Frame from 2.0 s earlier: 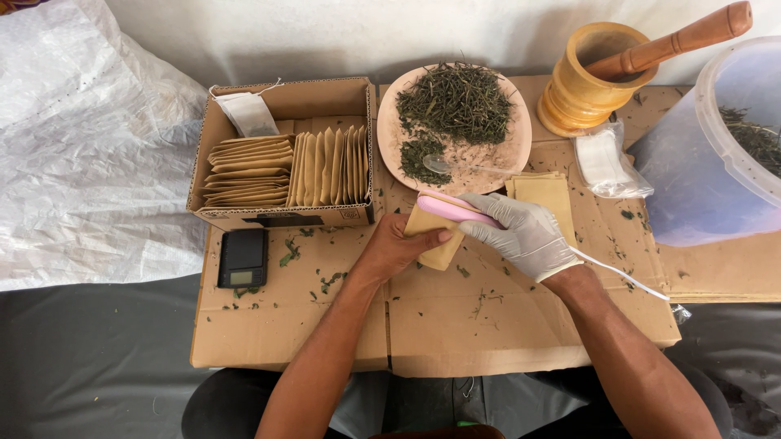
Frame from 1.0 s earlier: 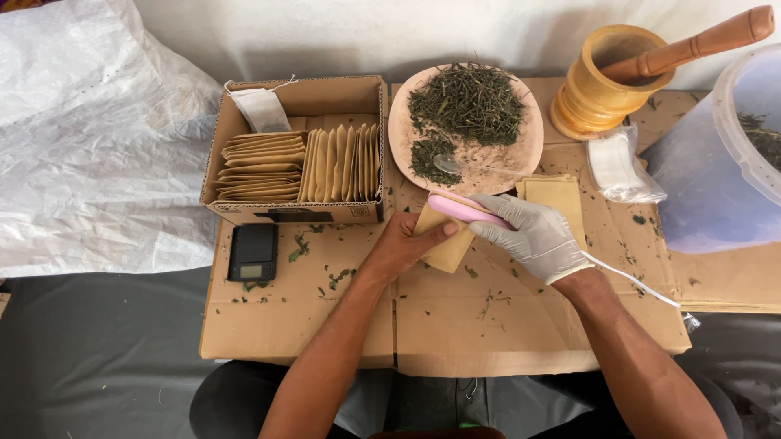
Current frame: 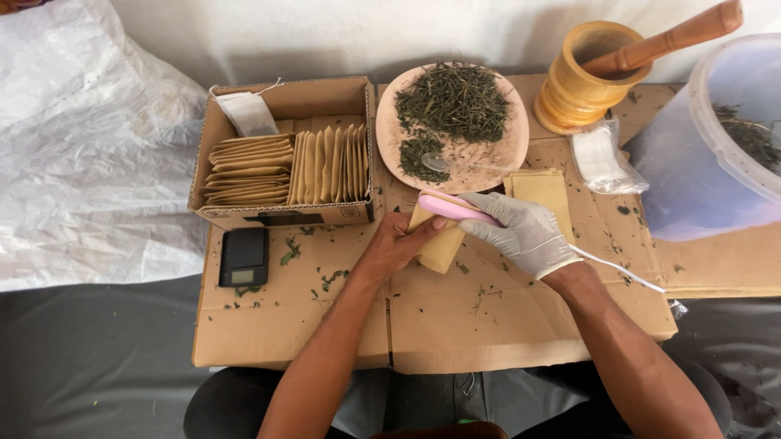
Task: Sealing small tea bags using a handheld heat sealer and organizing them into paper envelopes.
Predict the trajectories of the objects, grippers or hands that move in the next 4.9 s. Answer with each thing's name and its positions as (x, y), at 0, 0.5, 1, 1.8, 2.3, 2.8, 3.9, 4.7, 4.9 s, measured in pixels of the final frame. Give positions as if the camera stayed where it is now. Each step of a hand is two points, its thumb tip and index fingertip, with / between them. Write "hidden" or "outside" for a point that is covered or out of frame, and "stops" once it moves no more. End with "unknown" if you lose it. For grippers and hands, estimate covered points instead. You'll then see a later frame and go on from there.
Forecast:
pink handheld heat sealer: (466, 212) (474, 218) (596, 184) (610, 236) (621, 251) stops
brown paper envelope: (438, 241) (440, 239) (439, 226) (432, 217) (429, 211) (430, 210) (242, 161) (244, 167) (246, 167)
left hand: (442, 225)/(437, 245) (446, 227)/(438, 247) (436, 213)/(430, 244) (414, 202)/(395, 233) (394, 211)/(422, 235) (404, 193)/(449, 213) (205, 157)/(217, 135) (197, 159)/(214, 154) (199, 161)/(214, 157)
right hand: (464, 226)/(466, 197) (468, 229)/(468, 192) (575, 196)/(596, 157) (598, 242)/(621, 236) (512, 235)/(511, 215) (471, 219)/(475, 212) (478, 231)/(470, 203) (497, 280)/(491, 262) (497, 279)/(491, 262)

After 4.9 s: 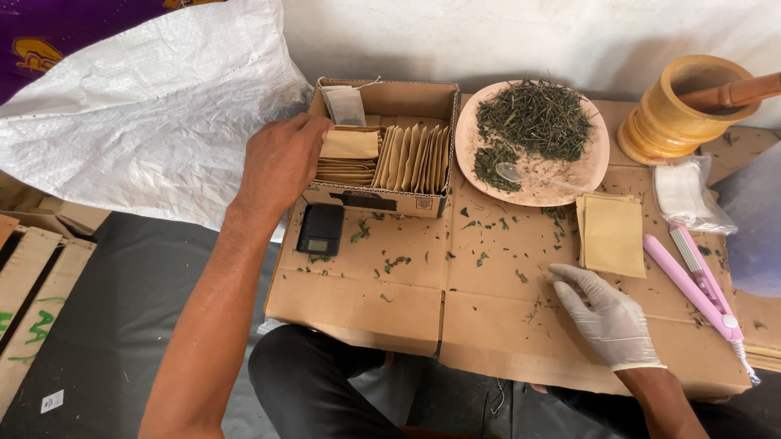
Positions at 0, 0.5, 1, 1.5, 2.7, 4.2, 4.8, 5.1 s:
white tea bag with string: (345, 105) (345, 105) (345, 105) (345, 105) (345, 105) (363, 113) (364, 112) (359, 101)
left hand: (314, 133)/(325, 132) (318, 133)/(328, 134) (323, 148)/(330, 147) (381, 123)/(375, 101) (333, 105)/(342, 96) (355, 119)/(358, 107) (353, 116)/(355, 109) (335, 91)/(343, 99)

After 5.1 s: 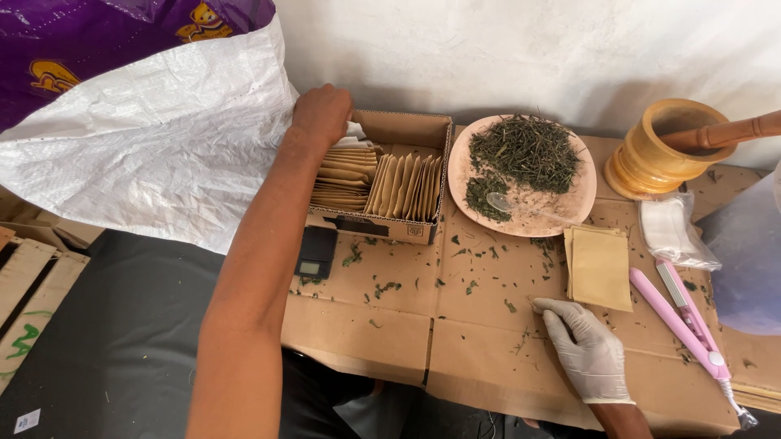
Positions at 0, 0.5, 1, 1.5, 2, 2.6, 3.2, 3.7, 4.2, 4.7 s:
pink handheld heat sealer: (681, 320) (681, 320) (681, 320) (681, 320) (681, 320) (678, 309) (653, 342) (555, 320) (543, 313) (531, 306)
white tea bag with string: (354, 129) (367, 99) (527, 255) (528, 273) (513, 301) (513, 305) (535, 319) (532, 323) (527, 322) (520, 317)
left hand: (331, 119)/(339, 126) (340, 81)/(354, 84) (505, 223)/(520, 223) (485, 288)/(465, 293) (500, 298)/(507, 261) (475, 294)/(479, 250) (504, 311)/(519, 269) (509, 321)/(525, 278) (506, 318)/(516, 274) (500, 320)/(502, 265)
right hand: (549, 315)/(537, 303) (549, 315)/(538, 303) (534, 263)/(542, 229) (531, 260)/(536, 258) (503, 285)/(511, 278) (659, 325)/(690, 305) (639, 356)/(624, 320) (536, 336)/(535, 289) (533, 327)/(530, 288) (530, 322)/(525, 287)

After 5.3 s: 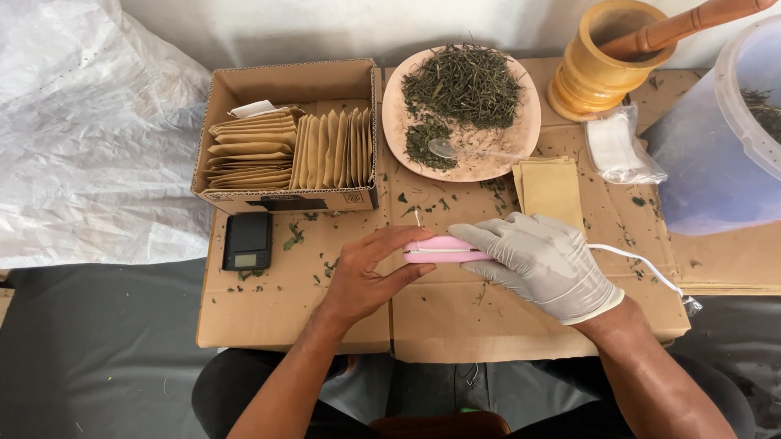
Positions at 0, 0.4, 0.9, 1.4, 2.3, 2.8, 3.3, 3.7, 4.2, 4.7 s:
pink handheld heat sealer: (464, 251) (459, 248) (455, 251) (457, 252) (462, 237) stops
left hand: (429, 267)/(427, 232) (427, 263)/(427, 232) (424, 264)/(424, 235) (426, 265)/(425, 235) (436, 264)/(429, 232) (434, 261)/(432, 239) (436, 264)/(434, 241) (419, 245)/(434, 241) (421, 244)/(436, 238) (425, 246)/(435, 238)
right hand: (469, 258)/(457, 231) (464, 251)/(452, 225) (462, 251)/(445, 227) (461, 252)/(446, 228) (456, 256)/(452, 228) (462, 246)/(449, 228) (469, 245)/(453, 229) (467, 243)/(450, 225) (455, 247)/(450, 219) (452, 251)/(451, 222)

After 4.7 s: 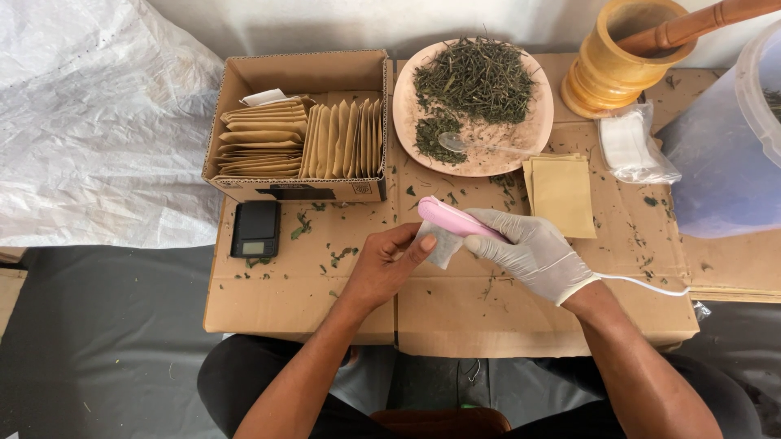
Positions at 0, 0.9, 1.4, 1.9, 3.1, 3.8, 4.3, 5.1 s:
pink handheld heat sealer: (469, 226) (479, 226) (475, 238) (499, 279) (667, 226) (675, 228) stops
white tea bag with string: (441, 244) (441, 245) (442, 247) (442, 252) (420, 231) (414, 231) (415, 231) (417, 236)
brown paper envelope: (563, 198) (563, 198) (563, 198) (563, 198) (563, 198) (567, 200) (575, 201) (605, 193)
left hand: (432, 238)/(442, 231) (432, 231)/(443, 227) (431, 234)/(439, 237) (433, 232)/(445, 230) (409, 230)/(417, 222) (397, 226)/(408, 218) (398, 226)/(409, 218) (400, 236)/(411, 218)
right hand: (460, 244)/(459, 215) (463, 247)/(463, 217) (464, 248)/(463, 219) (465, 261)/(468, 218) (622, 233)/(648, 204) (571, 233)/(570, 223) (571, 235)/(573, 228) (610, 197)/(632, 204)

